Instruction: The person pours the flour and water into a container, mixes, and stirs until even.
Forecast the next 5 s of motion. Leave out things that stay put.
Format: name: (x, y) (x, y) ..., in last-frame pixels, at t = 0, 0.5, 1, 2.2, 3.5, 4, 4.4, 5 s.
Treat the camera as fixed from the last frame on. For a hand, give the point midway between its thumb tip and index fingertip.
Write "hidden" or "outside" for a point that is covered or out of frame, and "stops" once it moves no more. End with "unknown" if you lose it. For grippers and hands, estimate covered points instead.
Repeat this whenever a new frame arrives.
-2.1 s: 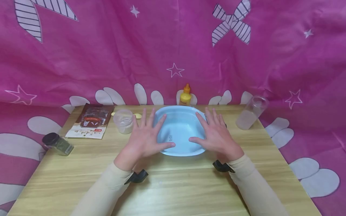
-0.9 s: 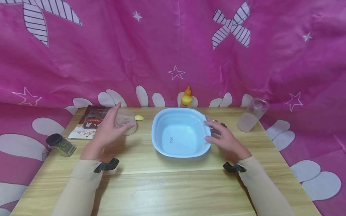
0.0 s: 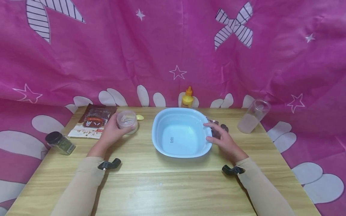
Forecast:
small clear plastic jar of flour: (127, 122) (127, 121) (130, 117) (155, 109) (174, 117) (177, 120) stops
left hand: (124, 120) (124, 120) (128, 116) (149, 110) (169, 118) (173, 120) (174, 121) (176, 122)

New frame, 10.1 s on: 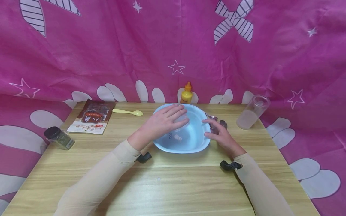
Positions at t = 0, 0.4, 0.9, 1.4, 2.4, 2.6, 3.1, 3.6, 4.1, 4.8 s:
small clear plastic jar of flour: (178, 121) (178, 121) (175, 120) (167, 116) (140, 107) (133, 109) (125, 116) (123, 118) stops
left hand: (177, 121) (177, 121) (175, 121) (166, 115) (136, 107) (130, 108) (119, 114) (117, 116) (115, 113) (110, 104)

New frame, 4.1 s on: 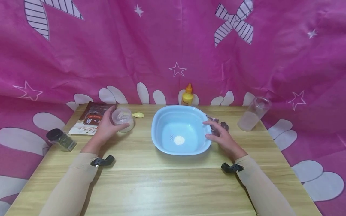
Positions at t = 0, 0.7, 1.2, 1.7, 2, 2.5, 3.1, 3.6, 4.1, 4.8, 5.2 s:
left hand: (116, 115) (112, 106) (123, 107) (141, 117) (148, 122) (152, 125) stops
right hand: (201, 129) (201, 129) (203, 127) (208, 123) (212, 121) (226, 114) (241, 112) (253, 112) (260, 111) (254, 113) (251, 115)

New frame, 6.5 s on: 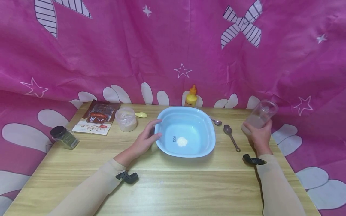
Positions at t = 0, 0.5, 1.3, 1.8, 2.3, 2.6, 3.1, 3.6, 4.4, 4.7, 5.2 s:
tall clear plastic bottle of water: (259, 118) (256, 115) (245, 113) (237, 114) (232, 115) (228, 117) (226, 117) (224, 118) (222, 118) stops
right hand: (253, 118) (249, 116) (239, 115) (231, 117) (228, 117) (227, 118) stops

